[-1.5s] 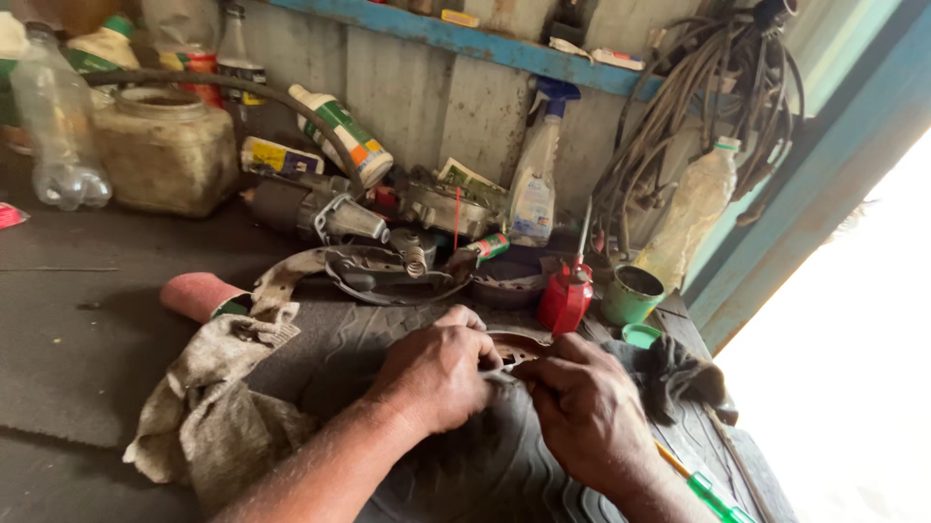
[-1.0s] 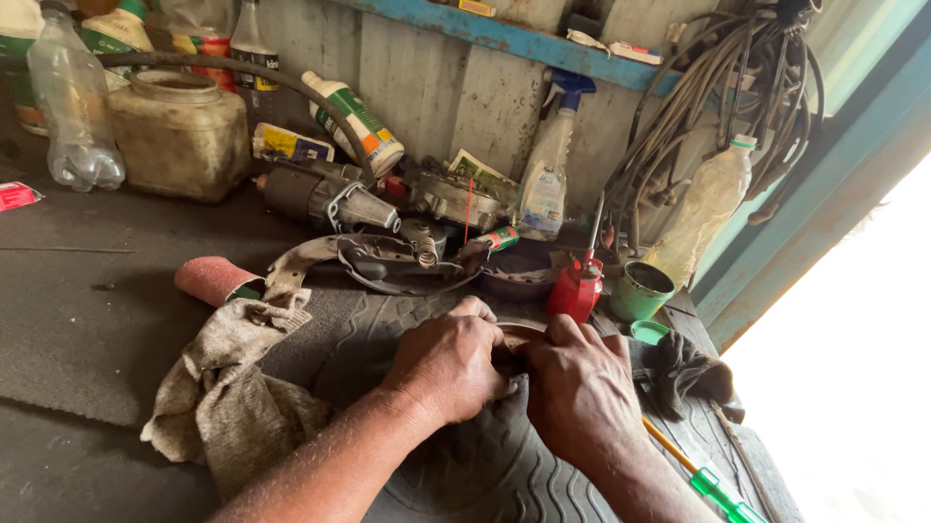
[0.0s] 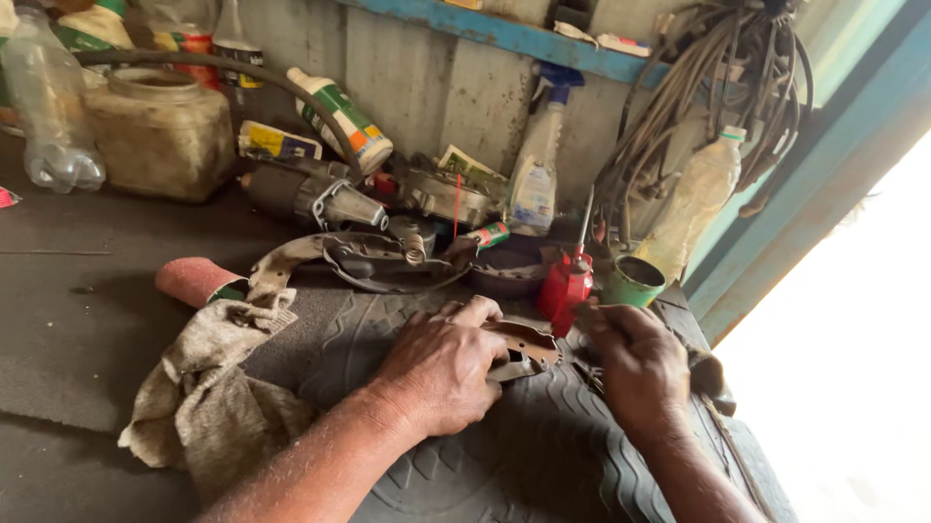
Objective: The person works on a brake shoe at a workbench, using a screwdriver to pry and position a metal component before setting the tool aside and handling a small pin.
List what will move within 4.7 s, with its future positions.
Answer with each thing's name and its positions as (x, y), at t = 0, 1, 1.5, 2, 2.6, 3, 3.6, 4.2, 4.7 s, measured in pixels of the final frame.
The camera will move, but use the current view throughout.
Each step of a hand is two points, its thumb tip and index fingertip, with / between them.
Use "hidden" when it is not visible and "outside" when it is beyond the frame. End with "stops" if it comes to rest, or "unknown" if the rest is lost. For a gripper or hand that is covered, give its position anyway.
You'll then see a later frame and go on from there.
rusty brake shoe with metal lever: (516, 341) (503, 341) (496, 330) (495, 342) (503, 339) (511, 337) (506, 333) (494, 333) (487, 340)
worn strip of sandpaper: (586, 317) (611, 430) (555, 470) (526, 481) (520, 477) (534, 476) (530, 473) (582, 441) (607, 419)
left hand: (507, 383)/(502, 365) (494, 462)/(481, 417) (500, 464)/(500, 371) (515, 465)/(505, 360) (510, 456)/(505, 361) (511, 456)/(503, 345) (502, 448)/(498, 339) (475, 486)/(500, 400) (489, 432)/(489, 396)
right hand: (597, 323)/(590, 310) (631, 439)/(607, 430) (561, 485)/(551, 469) (540, 482)/(542, 466) (536, 476)/(542, 466) (546, 486)/(553, 475) (544, 479)/(557, 471) (583, 450)/(584, 435) (605, 424)/(619, 419)

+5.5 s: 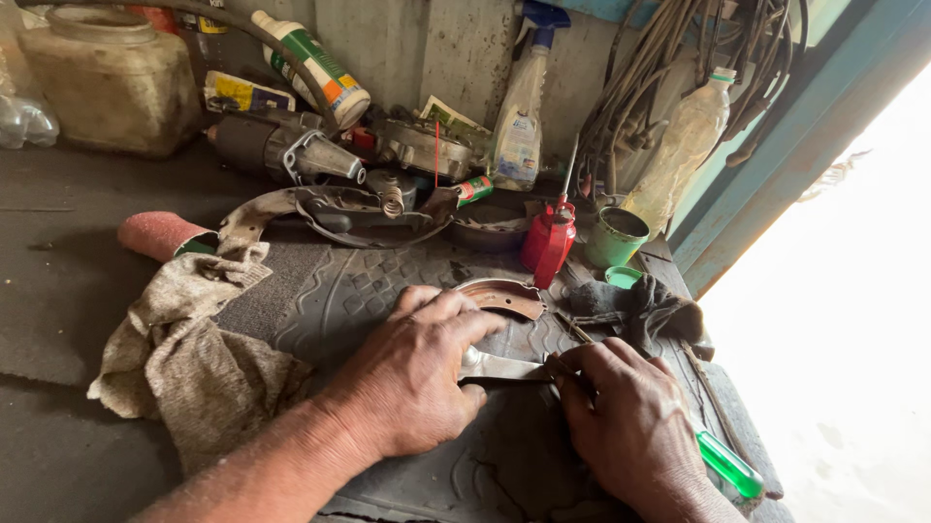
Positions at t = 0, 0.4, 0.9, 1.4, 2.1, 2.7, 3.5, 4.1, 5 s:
rusty brake shoe with metal lever: (487, 296) (455, 325) (486, 313) (484, 305) (487, 301) (485, 311) stops
worn strip of sandpaper: (559, 373) hidden hidden hidden (543, 365) (489, 365) (532, 478) stops
green-handled screwdriver with yellow shaft: (707, 445) (707, 445) (707, 445) (707, 445) (707, 445) (707, 445) (634, 379) (673, 389) (694, 420)
left hand: (471, 387)/(496, 323) (423, 417)/(474, 284) (480, 423)/(495, 321) (475, 419)/(496, 336) (487, 421)/(508, 336) (484, 424)/(483, 272) (480, 426)/(483, 279) stops
right hand: (561, 378)/(561, 364) (556, 405)/(539, 369) (552, 386)/(536, 351) (533, 392)/(507, 361) (549, 375)/(535, 362) (502, 372)/(502, 362) (619, 380)/(623, 368) (655, 360)/(614, 314) (536, 387)/(545, 367)

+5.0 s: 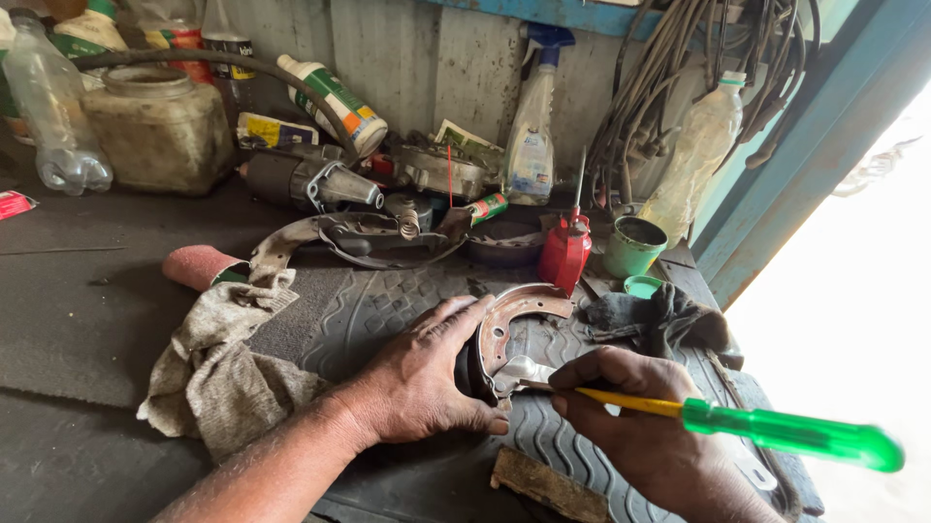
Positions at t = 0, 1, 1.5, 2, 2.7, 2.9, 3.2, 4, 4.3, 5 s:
green-handled screwdriver with yellow shaft: (691, 414) (690, 344) (687, 364) (689, 373) (692, 375) (683, 372) (678, 379) (679, 378) (665, 397) (672, 435)
right hand: (550, 394)/(559, 375) (554, 361)/(555, 366) (544, 381)/(544, 381) (542, 383)/(543, 388) (544, 385)/(545, 390) (533, 382)/(540, 390) (531, 383)/(536, 388) (537, 376)/(543, 381) (528, 387)/(537, 384) (530, 406)/(536, 397)

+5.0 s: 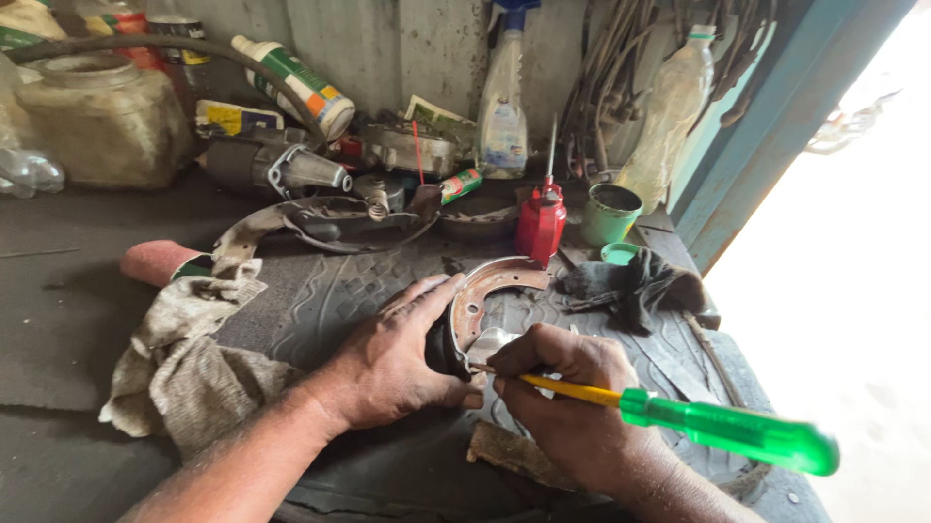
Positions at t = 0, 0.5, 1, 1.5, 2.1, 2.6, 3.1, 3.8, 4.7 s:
green-handled screwdriver with yellow shaft: (630, 405) (644, 412) (622, 430) (630, 420) (636, 412) (638, 403) (659, 389) (654, 381) (638, 391)
left hand: (480, 404)/(464, 273) (477, 408)/(459, 272) (470, 409)/(488, 326) (472, 410)/(491, 328) (468, 412)/(492, 326) (466, 402)/(481, 379) (471, 407)/(483, 326) stops

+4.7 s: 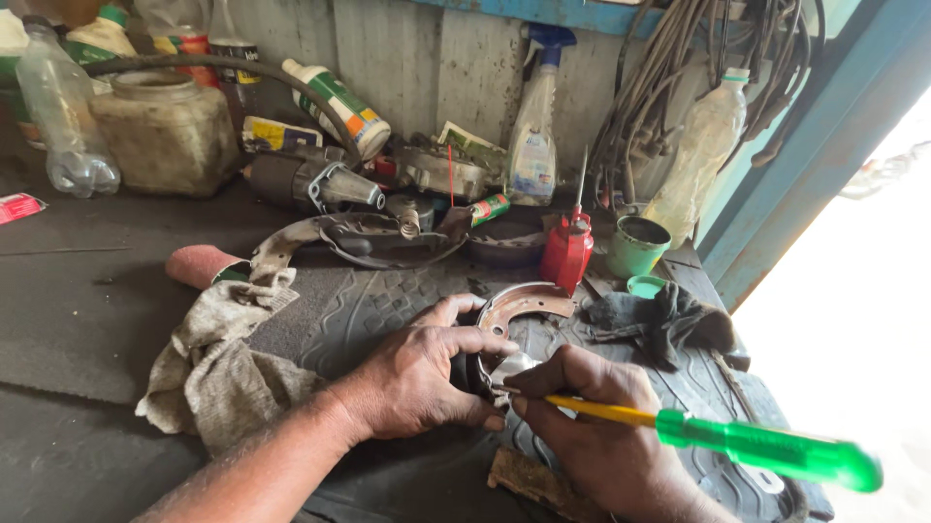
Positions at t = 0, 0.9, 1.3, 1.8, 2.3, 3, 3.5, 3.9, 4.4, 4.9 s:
green-handled screwdriver with yellow shaft: (668, 426) (678, 408) (681, 383) (677, 382) (691, 401) (683, 415) (691, 415) (687, 418) (690, 426) (689, 411)
left hand: (494, 432)/(513, 351) (495, 433)/(509, 351) (498, 433)/(512, 352) (500, 425)/(514, 350) (500, 451)/(510, 364) stops
right hand: (517, 399)/(529, 388) (527, 395)/(545, 386) (531, 387)/(550, 388) (533, 383)/(549, 390) (534, 398)/(550, 402) (532, 403)/(542, 403) (533, 396)/(547, 398) (532, 399)/(546, 404) (535, 402)/(550, 407) (530, 408)/(548, 409)

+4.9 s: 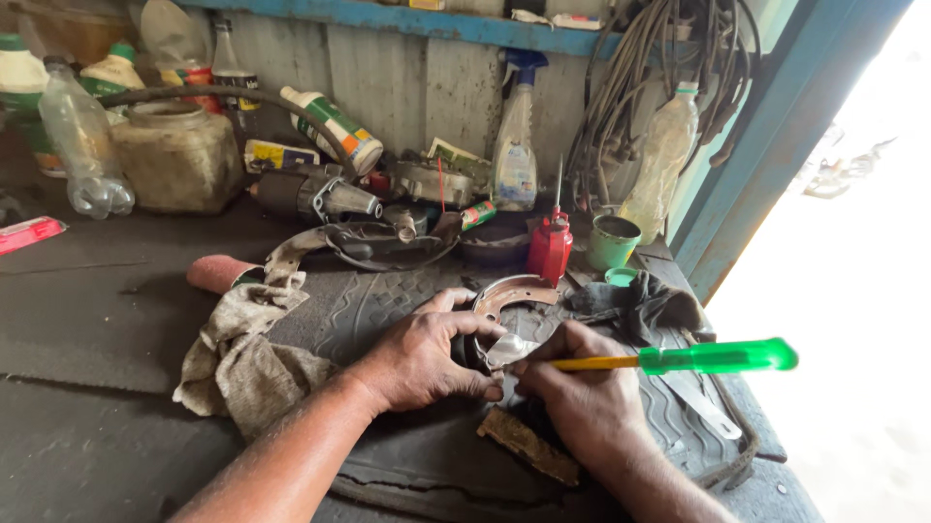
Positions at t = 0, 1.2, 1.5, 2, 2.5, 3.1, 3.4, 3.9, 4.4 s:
green-handled screwdriver with yellow shaft: (646, 360) (650, 388) (631, 388) (641, 380) (666, 366) (634, 355) (649, 358) (630, 347) (625, 344)
right hand: (518, 369)/(533, 369) (518, 369)/(531, 366) (516, 377)/(536, 373) (523, 377)/(538, 372) (534, 363)/(544, 359) (512, 365)/(530, 363) (525, 363)/(536, 360) (512, 354)/(522, 352) (512, 350)/(530, 351)

